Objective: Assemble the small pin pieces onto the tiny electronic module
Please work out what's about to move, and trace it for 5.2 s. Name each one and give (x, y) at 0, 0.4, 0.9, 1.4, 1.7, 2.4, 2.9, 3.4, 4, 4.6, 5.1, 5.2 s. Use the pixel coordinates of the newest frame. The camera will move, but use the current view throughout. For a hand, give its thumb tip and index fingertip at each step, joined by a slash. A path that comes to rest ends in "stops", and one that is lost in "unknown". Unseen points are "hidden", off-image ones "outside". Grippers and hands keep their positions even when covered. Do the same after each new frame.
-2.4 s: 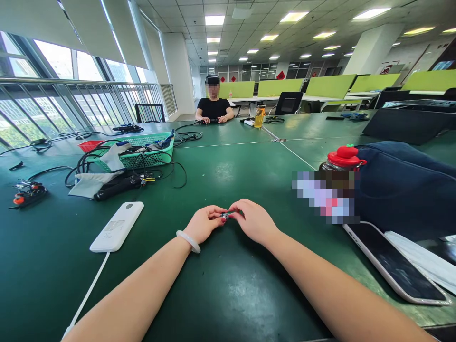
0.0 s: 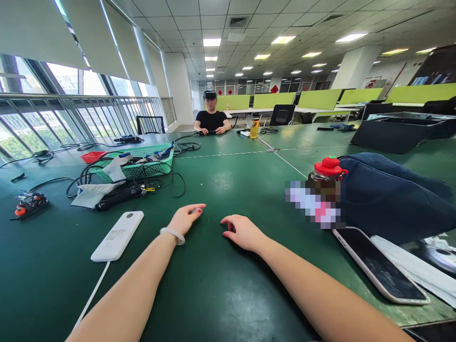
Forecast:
tiny blue electronic module: hidden hidden hidden hidden (211, 217) (219, 218) (221, 222) (222, 222) (220, 227) stops
left hand: (202, 210)/(205, 206) (227, 224)/(233, 220) (220, 217)/(223, 218) (214, 216)/(219, 218) (212, 218)/(218, 214) (218, 222)/(225, 212) (223, 226)/(229, 214) (225, 227)/(231, 213) stops
right hand: (224, 235)/(221, 226) (224, 233)/(225, 231) (223, 235)/(225, 234) (227, 229)/(227, 231) (228, 226)/(226, 228) (226, 219)/(222, 221) (225, 222)/(223, 226) stops

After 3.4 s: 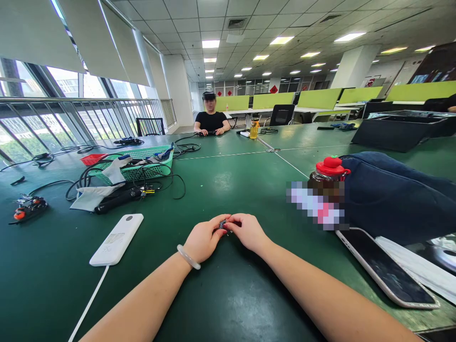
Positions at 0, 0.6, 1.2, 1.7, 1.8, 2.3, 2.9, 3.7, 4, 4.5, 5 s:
tiny blue electronic module: (222, 224) (220, 230) (221, 229) (220, 230) (220, 231) (213, 224) (214, 222) (210, 219) (214, 222) (217, 222) (220, 228)
left hand: (226, 230)/(232, 215) (226, 234)/(231, 215) (226, 231)/(231, 213) (226, 234)/(232, 216) (226, 233)/(231, 216) (216, 224)/(224, 216) (216, 222)/(223, 216) (213, 222)/(218, 217) (218, 224)/(224, 219) (217, 224)/(223, 220) (226, 235)/(226, 228)
right hand: (225, 224)/(224, 228) (225, 226)/(222, 229) (225, 227)/(219, 228) (226, 227)/(221, 231) (226, 227)/(221, 231) (222, 239)/(220, 226) (226, 232)/(225, 234) (228, 239)/(225, 236) (229, 238)/(227, 238) (230, 238)/(231, 240) (228, 226)/(227, 229)

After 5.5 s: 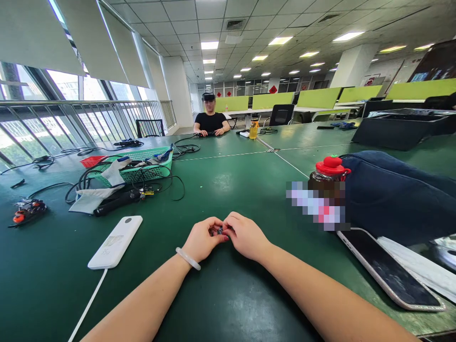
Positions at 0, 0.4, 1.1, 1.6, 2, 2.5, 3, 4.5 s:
tiny blue electronic module: (219, 231) (215, 223) (214, 224) (218, 227) (210, 218) (215, 222) stops
left hand: (228, 238)/(226, 231) (221, 229)/(218, 221) (219, 228)/(217, 221) (225, 233)/(224, 225) (217, 222)/(214, 216) (220, 228)/(216, 219) (223, 226)/(219, 222) (223, 224)/(221, 219)
right hand: (227, 230)/(225, 232) (228, 224)/(226, 227) (224, 225)/(224, 228) (225, 224)/(222, 228) (223, 233)/(225, 232) (223, 234)/(224, 235) (225, 226)/(224, 225) (223, 221)/(224, 222)

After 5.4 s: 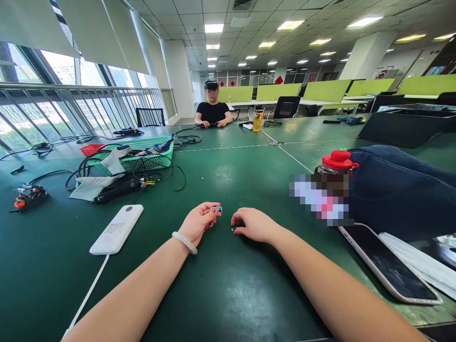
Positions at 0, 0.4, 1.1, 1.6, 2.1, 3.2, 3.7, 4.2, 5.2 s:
tiny blue electronic module: (217, 209) (218, 211) (220, 215) (221, 216) (221, 217) (221, 222) (221, 216) (218, 217) hidden
small white pin piece: (233, 229) (232, 227) (240, 222) (240, 221) (240, 221) hidden hidden hidden hidden
left hand: (220, 208)/(220, 205) (221, 210)/(220, 207) (225, 219)/(223, 212) (226, 221)/(223, 213) (227, 223)/(224, 214) (230, 229)/(227, 223) (227, 223)/(225, 215) (226, 219)/(227, 213) (162, 208)/(167, 206)
right hand: (236, 230)/(235, 225) (233, 224)/(234, 227) (244, 220)/(241, 222) (248, 220)/(246, 223) (247, 219)/(246, 221) (232, 221)/(229, 222) (230, 216)/(227, 215) (221, 224)/(224, 221) (229, 218)/(229, 220)

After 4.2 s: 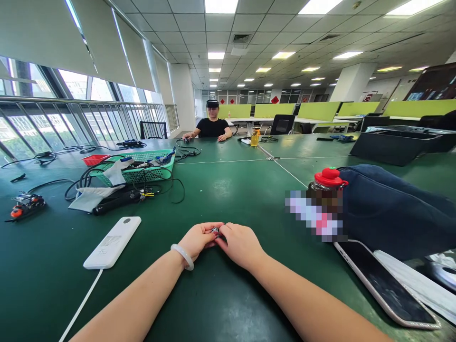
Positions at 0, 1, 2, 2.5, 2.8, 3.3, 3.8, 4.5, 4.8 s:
left hand: (223, 234)/(224, 227) (160, 221)/(165, 219) (218, 228)/(224, 221) (166, 211)/(171, 208) (188, 214)/(193, 211) (180, 215)/(171, 213) (221, 245)/(226, 237) (216, 235)/(223, 230) (213, 228)/(217, 231)
right hand: (218, 239)/(221, 235) (227, 232)/(226, 235) (220, 246)/(220, 230) (221, 245)/(219, 234) (222, 244)/(218, 235) (222, 244)/(218, 236) (222, 242)/(220, 234) (224, 241)/(223, 238) (224, 238)/(224, 234)

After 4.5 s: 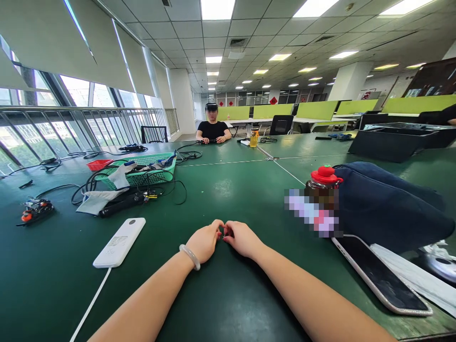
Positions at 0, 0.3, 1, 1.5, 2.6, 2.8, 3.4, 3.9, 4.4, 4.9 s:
tiny blue electronic module: (221, 230) (214, 225) hidden hidden (216, 217) (222, 220) (223, 221) (225, 224) stops
left hand: (218, 233)/(224, 228) (215, 227)/(219, 229) (220, 218)/(221, 221) (217, 218)/(219, 219) (216, 220)/(219, 212) (221, 223)/(225, 214) (223, 225)/(226, 215) (227, 230)/(230, 217) (228, 230)/(230, 219) (225, 233)/(229, 218)
right hand: (226, 239)/(225, 236) (226, 236)/(226, 232) (229, 229)/(225, 225) (230, 227)/(228, 222) (227, 225)/(227, 224) (227, 223)/(227, 224) (227, 222)/(228, 224) (226, 222)/(229, 227) (227, 221)/(228, 226) (225, 225)/(226, 231)

